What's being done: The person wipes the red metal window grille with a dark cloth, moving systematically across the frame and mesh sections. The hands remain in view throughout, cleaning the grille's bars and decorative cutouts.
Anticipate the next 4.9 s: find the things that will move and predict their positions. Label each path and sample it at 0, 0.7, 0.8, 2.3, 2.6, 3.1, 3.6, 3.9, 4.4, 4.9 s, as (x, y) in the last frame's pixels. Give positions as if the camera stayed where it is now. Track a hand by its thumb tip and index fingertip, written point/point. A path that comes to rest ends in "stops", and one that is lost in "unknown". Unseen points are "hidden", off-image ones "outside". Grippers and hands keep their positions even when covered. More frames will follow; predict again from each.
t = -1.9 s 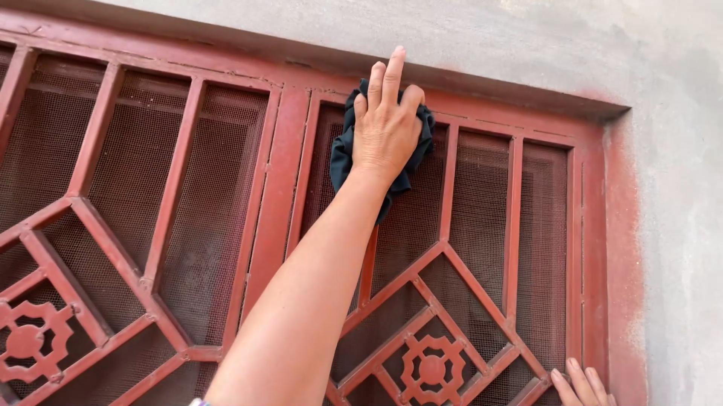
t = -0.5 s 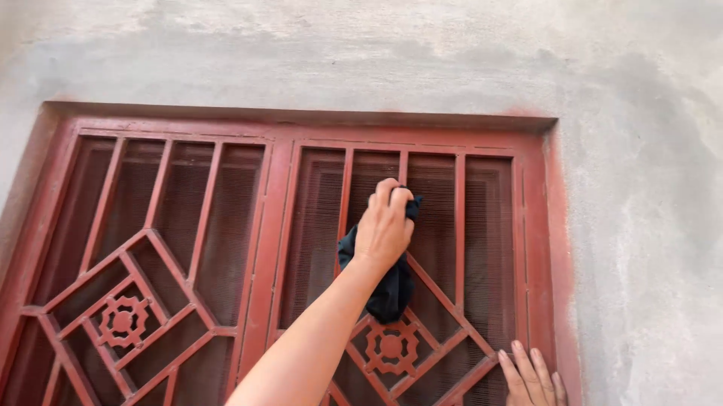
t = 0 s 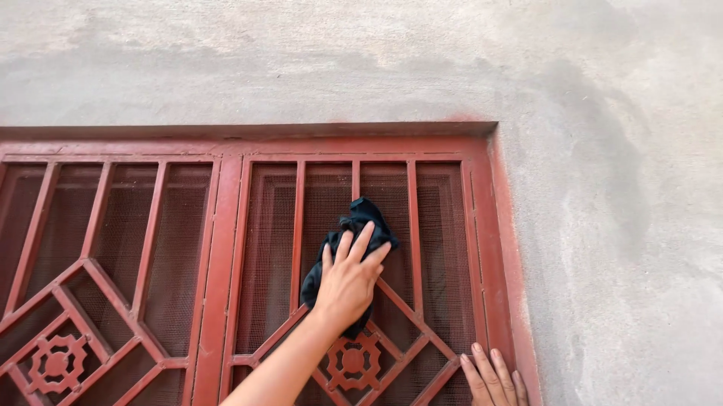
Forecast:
dark teal cloth: (349, 262) (349, 183) (349, 181) (316, 248) (286, 208) (294, 232) (282, 279) (284, 222) (285, 190) (275, 271)
left hand: (378, 266)/(388, 243) (374, 164)/(380, 161) (377, 161)/(380, 161) (321, 219)/(356, 210) (296, 198)/(306, 168) (303, 232)/(311, 204) (300, 292)/(304, 259) (288, 233)/(301, 197) (299, 191)/(305, 169) (290, 285)/(293, 250)
right hand: (481, 375)/(463, 355) (475, 367)/(454, 347) (478, 368)/(456, 344) (494, 389)/(473, 364) (505, 386)/(485, 360) (511, 383)/(495, 356) (507, 401)/(492, 370) (511, 388)/(488, 369) (507, 396)/(491, 370) outside/(498, 373)

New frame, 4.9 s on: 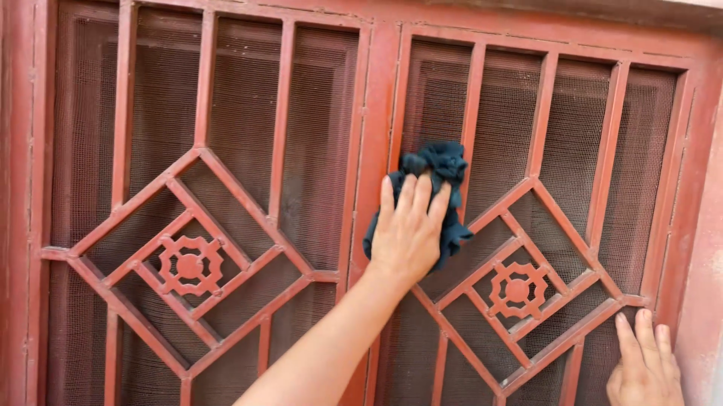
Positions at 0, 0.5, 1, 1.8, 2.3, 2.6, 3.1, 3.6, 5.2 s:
dark teal cloth: (424, 203) (408, 259) (380, 357) (365, 319) (367, 349) (362, 383) outside outside (353, 401)
left hand: (441, 219)/(447, 182) (417, 267)/(419, 259) (384, 282)/(420, 284) (383, 241)/(379, 211) unknown
right hand: (633, 362)/(624, 316) (501, 398)/(535, 343) (382, 338)/(433, 289) (349, 327)/(377, 306) (359, 358)/(385, 340) (352, 394)/(377, 372) outside/(373, 404) outside outside/(337, 370)

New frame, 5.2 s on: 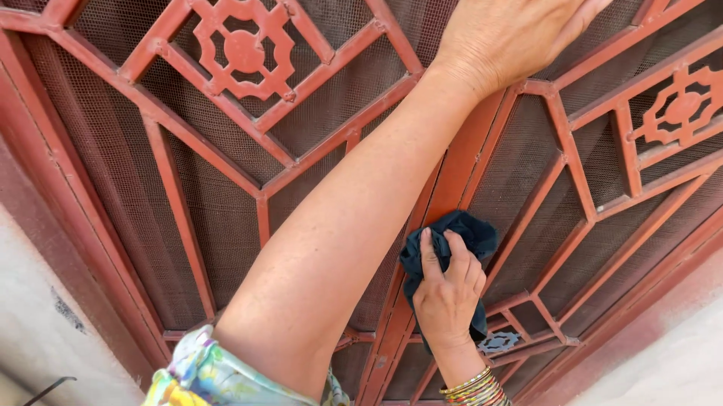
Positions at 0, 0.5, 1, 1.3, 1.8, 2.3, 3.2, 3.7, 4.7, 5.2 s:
dark teal cloth: (448, 262) (438, 278) (429, 304) (388, 348) (420, 358) (368, 354) (361, 314) (378, 327) (396, 323) (403, 316)
right hand: (446, 273)/(428, 232) (435, 276)/(421, 240) (409, 293)/(414, 258) (395, 323)/(417, 288) (442, 284)/(447, 283) (470, 259)/(521, 219) (500, 213)/(509, 177) (508, 211)/(505, 186) (516, 211)/(513, 188) (520, 213)/(513, 188)

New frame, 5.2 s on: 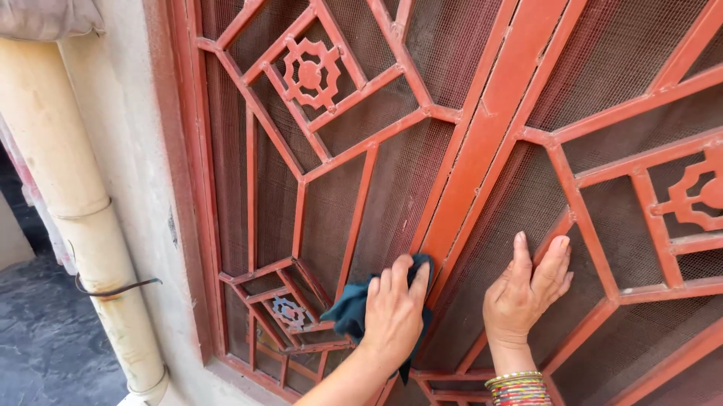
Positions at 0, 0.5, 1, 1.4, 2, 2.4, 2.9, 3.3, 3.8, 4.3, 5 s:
dark teal cloth: (380, 310) (375, 322) (375, 317) (375, 312) (381, 310) (380, 307) (377, 311) (377, 321) (379, 323) (382, 326) (377, 317)
left hand: (407, 290)/(425, 264) (405, 304)/(422, 275) (406, 298)/(424, 274) (409, 292)/(426, 267) (423, 293)/(439, 278) (423, 290)/(440, 270) (404, 292)/(423, 273) (403, 301)/(415, 270) (416, 306)/(418, 270) (422, 308)/(422, 271) (419, 293)/(418, 260)

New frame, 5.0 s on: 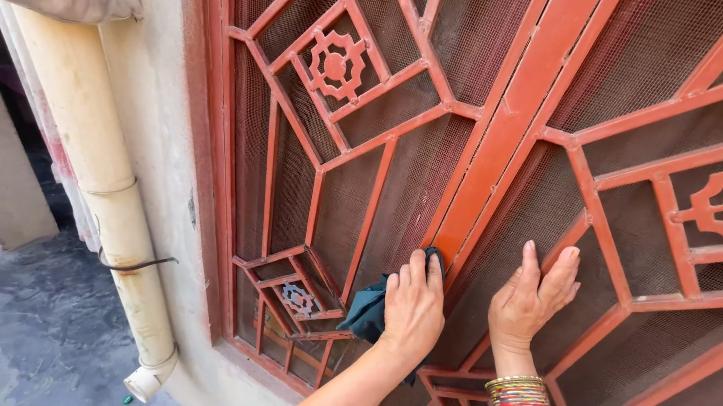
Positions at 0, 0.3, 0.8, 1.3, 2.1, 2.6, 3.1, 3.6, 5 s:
dark teal cloth: (386, 307) (385, 308) (387, 307) (389, 300) (431, 211) (438, 197) (403, 203) (400, 195) (383, 195)
left hand: (430, 287)/(432, 255) (429, 292)/(432, 260) (430, 297)/(436, 264) (428, 290)/(441, 264) (487, 191)/(503, 152) (488, 177)/(512, 136) (437, 164)/(455, 129) (459, 157)/(471, 131) (428, 157)/(440, 132)
right hand: (525, 269)/(530, 245) (525, 267)/(530, 246) (526, 269)/(528, 247) (523, 275)/(527, 254) (514, 280)/(519, 260) (512, 279)/(518, 260) (511, 283)/(515, 265) stops

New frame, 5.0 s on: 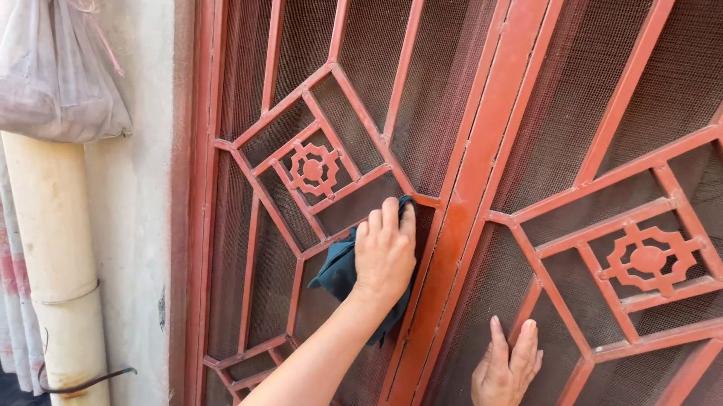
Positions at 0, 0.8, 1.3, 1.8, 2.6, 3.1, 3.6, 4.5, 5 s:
dark teal cloth: (363, 267) (355, 278) (348, 290) (319, 315) (319, 280) (281, 293) (276, 292) (295, 302) (305, 301)
left hand: (399, 228)/(407, 205) (381, 232)/(389, 213) (363, 244)/(372, 224) (332, 275)/(334, 246) (351, 255)/(359, 233) (308, 252)/(322, 235) (318, 247)/(323, 237) (327, 257)/(332, 247) (334, 253)/(335, 249)
right hand: (493, 340)/(496, 321) (490, 341)/(494, 323) (488, 346)/(493, 327) (489, 345)/(494, 326) (487, 348)/(493, 328) (485, 344)/(490, 324) (491, 344)/(495, 324) (508, 362)/(509, 342) (509, 363)/(511, 340)

